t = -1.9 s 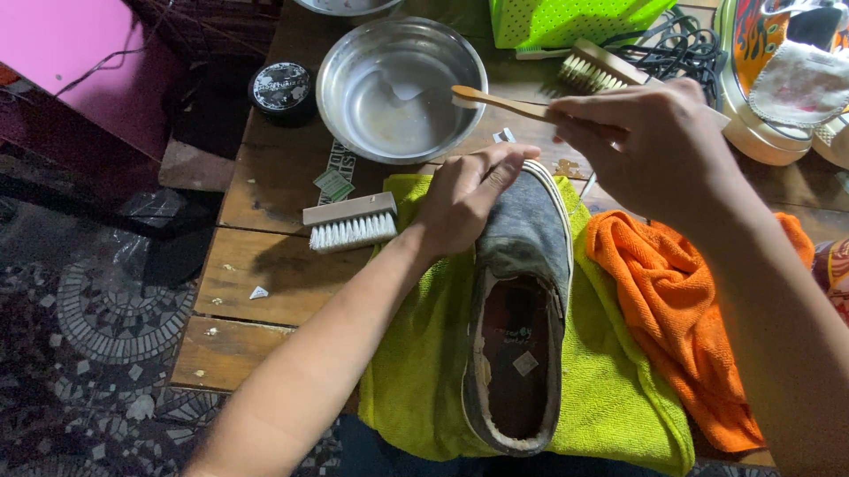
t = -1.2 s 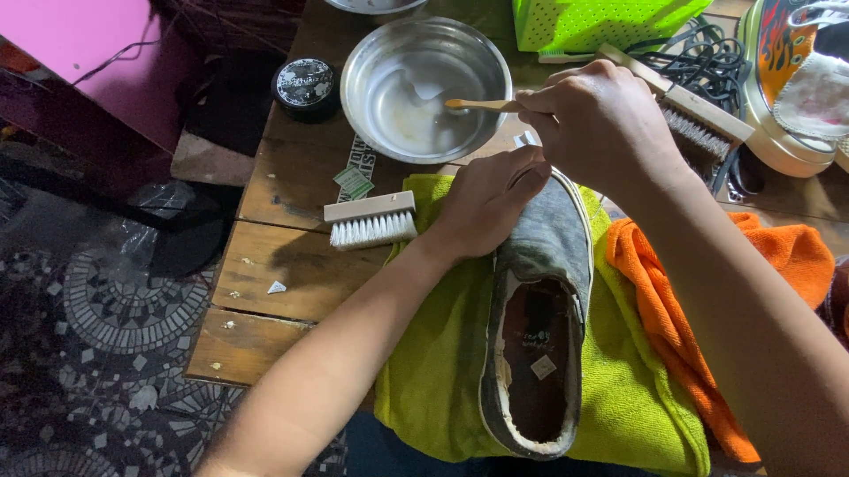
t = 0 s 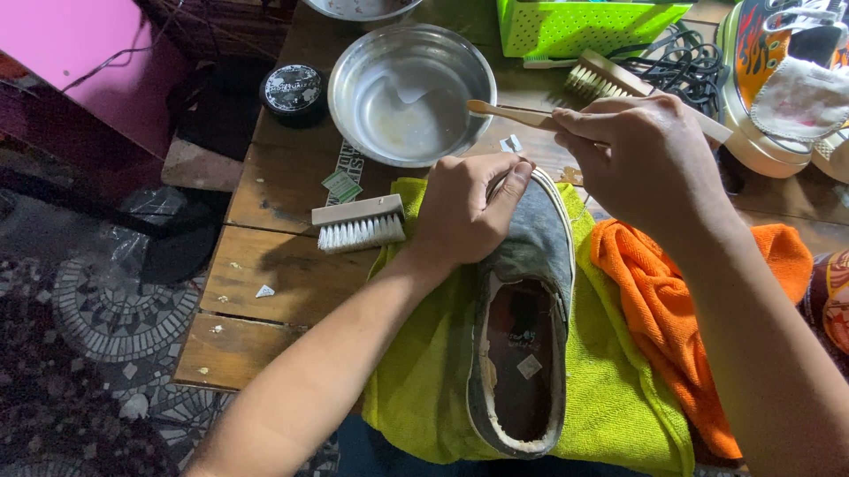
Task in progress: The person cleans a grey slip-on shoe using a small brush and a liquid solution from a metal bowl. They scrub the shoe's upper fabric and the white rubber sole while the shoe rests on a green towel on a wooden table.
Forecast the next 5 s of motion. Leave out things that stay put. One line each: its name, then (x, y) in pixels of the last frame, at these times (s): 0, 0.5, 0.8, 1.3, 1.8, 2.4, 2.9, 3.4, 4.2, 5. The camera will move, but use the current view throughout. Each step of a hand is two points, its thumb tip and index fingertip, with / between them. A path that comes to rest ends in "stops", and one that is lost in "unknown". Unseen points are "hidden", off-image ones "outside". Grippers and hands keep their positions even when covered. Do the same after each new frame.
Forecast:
wooden toothbrush: (560, 125) (572, 133) (598, 132) (695, 191) (663, 213) (717, 177) (686, 197) (643, 227) (647, 222) (649, 221)
grey slip-on shoe: (524, 305) (524, 305) (523, 306) (524, 306) (528, 285) (533, 263) (545, 263) stops
left hand: (528, 167)/(527, 178) (559, 270)/(501, 251) (524, 290)/(508, 266) (522, 276)/(509, 264) (526, 249)/(512, 252) (522, 216)/(530, 212) (558, 218)/(536, 230) (553, 208)/(521, 236) (544, 205)/(513, 235) (537, 208)/(513, 236)
right hand: (562, 131)/(549, 118) (576, 142)/(567, 128) (612, 133)/(596, 129) (705, 188)/(692, 188) (678, 217)/(666, 214) (733, 186)/(724, 176) (683, 199)/(689, 200) (642, 231)/(663, 243) stops

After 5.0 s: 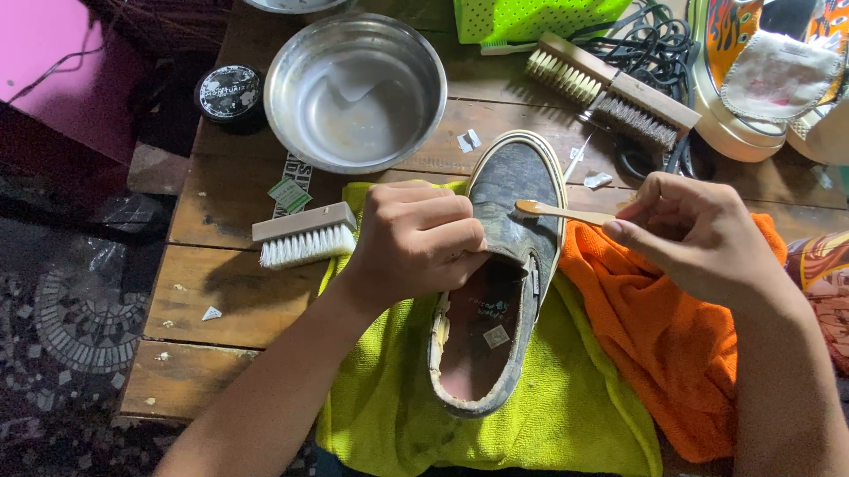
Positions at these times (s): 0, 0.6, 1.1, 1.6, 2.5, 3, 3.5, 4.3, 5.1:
wooden toothbrush: (610, 220) (606, 238) (618, 247) (595, 246) (605, 243) (608, 238) (613, 225) (609, 222) (591, 220)
left hand: (480, 218)/(456, 250) (486, 223)/(460, 249) (491, 224)/(459, 251) (493, 223)/(457, 251) (484, 223)/(454, 248) (486, 225)/(456, 247) (490, 226)/(458, 246) stops
right hand: (606, 235)/(624, 242) (605, 252)/(630, 257) (613, 258)/(634, 262) (595, 258)/(610, 263) (607, 254)/(625, 253) (603, 249)/(622, 249) (609, 237)/(625, 235) (599, 230)/(615, 231) (585, 228)/(616, 238)

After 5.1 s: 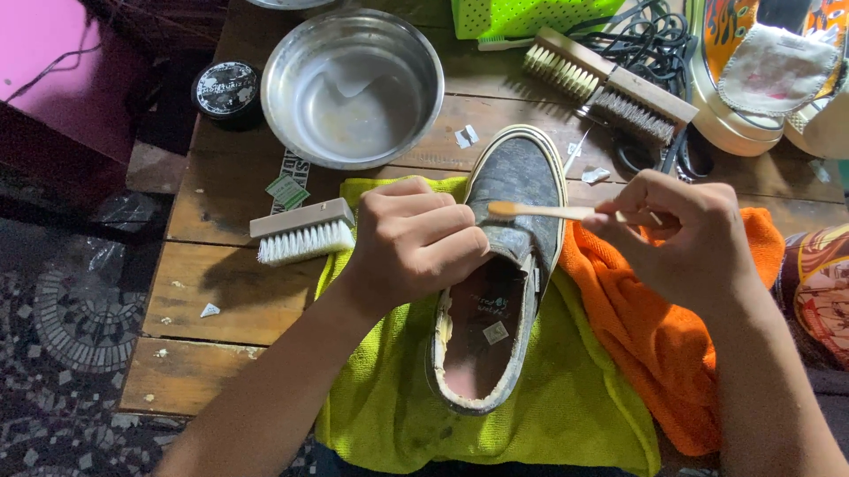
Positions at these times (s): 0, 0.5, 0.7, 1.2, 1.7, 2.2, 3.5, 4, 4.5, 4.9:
wooden toothbrush: (589, 215) (590, 226) (580, 231) (600, 235) (617, 241) (616, 232) (610, 225) (618, 227) (612, 218) (609, 219)
left hand: (490, 221)/(454, 254) (493, 225)/(460, 256) (494, 226)/(457, 254) (493, 229)/(456, 250) (492, 231)/(453, 251) (476, 211)/(457, 246) (519, 237)/(487, 259) (519, 236)/(491, 259) (523, 244)/(485, 248) (517, 244)/(478, 254)
right hand: (583, 223)/(614, 233) (585, 232)/(613, 239) (578, 241)/(603, 247) (600, 246)/(631, 257) (615, 252)/(630, 260) (611, 238)/(625, 247) (605, 235)/(620, 245) (615, 238)/(628, 246) (609, 228)/(626, 223) (625, 235)/(617, 219)

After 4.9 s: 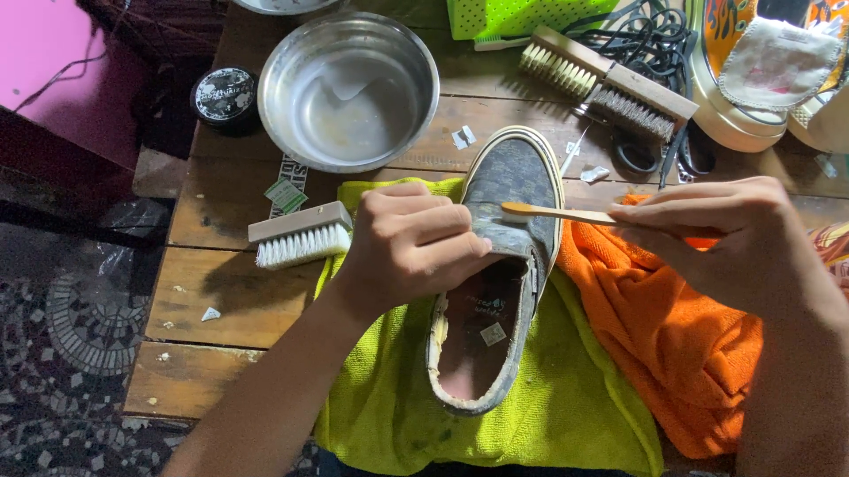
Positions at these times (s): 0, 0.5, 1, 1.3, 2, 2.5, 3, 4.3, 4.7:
wooden toothbrush: (606, 219) (624, 217) (628, 215) (580, 215) (620, 192) (640, 199) (607, 218) (587, 232) (587, 230)
left hand: (510, 246)/(472, 256) (509, 244)/(479, 259) (510, 246)/(478, 260) (508, 244)/(479, 258) (507, 245)/(480, 260) (508, 243)/(481, 264) (509, 246)/(485, 265) (509, 248)/(477, 282) (506, 244)/(478, 274)
right hand: (623, 234)/(614, 219) (633, 232)/(623, 213) (637, 232)/(627, 207) (593, 234)/(572, 208) (651, 215)/(642, 186) (705, 204)/(658, 195) (675, 210)/(618, 245) (659, 222)/(594, 249) (636, 212)/(571, 249)

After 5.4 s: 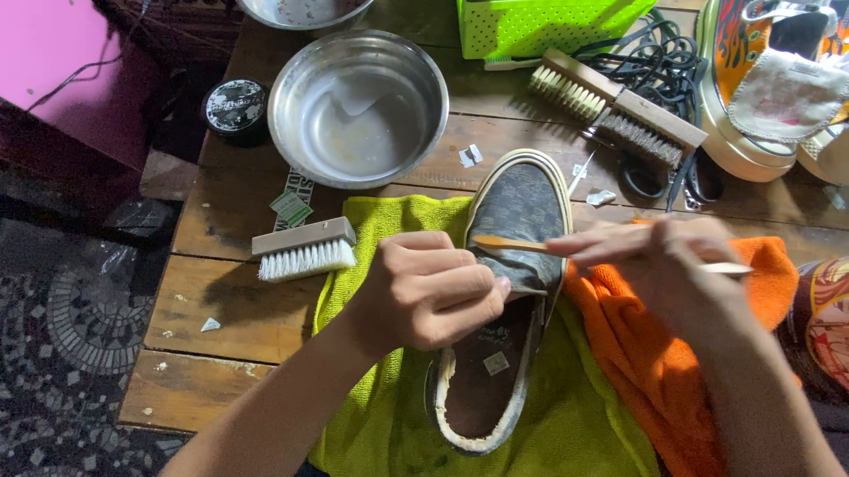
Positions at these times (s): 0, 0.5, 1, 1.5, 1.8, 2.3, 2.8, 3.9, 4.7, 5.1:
wooden toothbrush: (600, 253) (600, 253) (628, 254) (593, 257) (596, 243) (598, 266) (642, 246) (612, 305) (583, 303) (601, 283)
left hand: (513, 272)/(482, 304) (509, 274)/(481, 299) (516, 277)/(477, 311) (515, 274)/(485, 302) (517, 276)/(485, 300) (516, 278)/(491, 297) (507, 273)/(486, 290) (501, 251)/(483, 257) (505, 257)/(491, 267) (522, 284)/(506, 266)
right hand: (665, 227)/(585, 269) (679, 238)/(582, 262) (671, 245)/(593, 264) (622, 255)/(562, 278) (621, 237)/(570, 255) (640, 248)/(589, 275) (688, 242)/(619, 271) (651, 358)/(588, 332) (577, 336)/(547, 305) (640, 295)/(575, 311)

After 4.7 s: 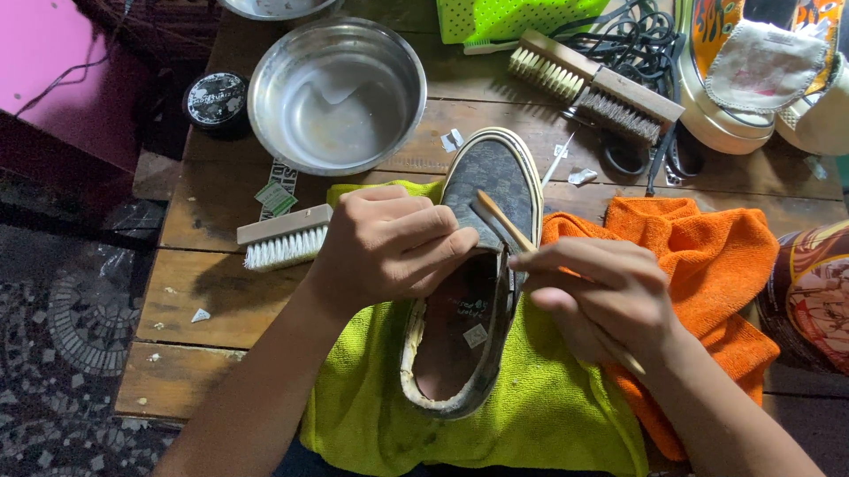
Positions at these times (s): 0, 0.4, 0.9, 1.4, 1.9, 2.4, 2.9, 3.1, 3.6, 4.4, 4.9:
wooden toothbrush: (554, 276) (572, 257) (678, 208) (660, 203) (616, 233) (578, 258) (591, 253) (602, 240) (584, 257) (653, 211) (479, 100)
grey slip-on shoe: (475, 270) (477, 273) (480, 275) (487, 284) (477, 294) (479, 295) (486, 293) (487, 293) (472, 295) (461, 311) (460, 314)
left hand: (478, 234)/(466, 245) (496, 261)/(481, 243) (466, 186)/(475, 132) (466, 176)/(467, 109) (460, 193)/(463, 123) (448, 177)/(465, 111) (460, 191)/(465, 129) (461, 186)/(469, 125) (455, 176)/(473, 113) (437, 162)/(497, 139) (439, 159)/(494, 138)
right hand: (546, 306)/(523, 281) (605, 263)/(551, 286) (743, 186)/(661, 187) (701, 200)/(684, 189) (659, 227)/(644, 187) (613, 235)/(602, 213) (624, 226)/(614, 234) (631, 216)/(620, 227) (617, 227)/(607, 238) (792, 136)/(687, 185) (514, 72)/(493, 91)

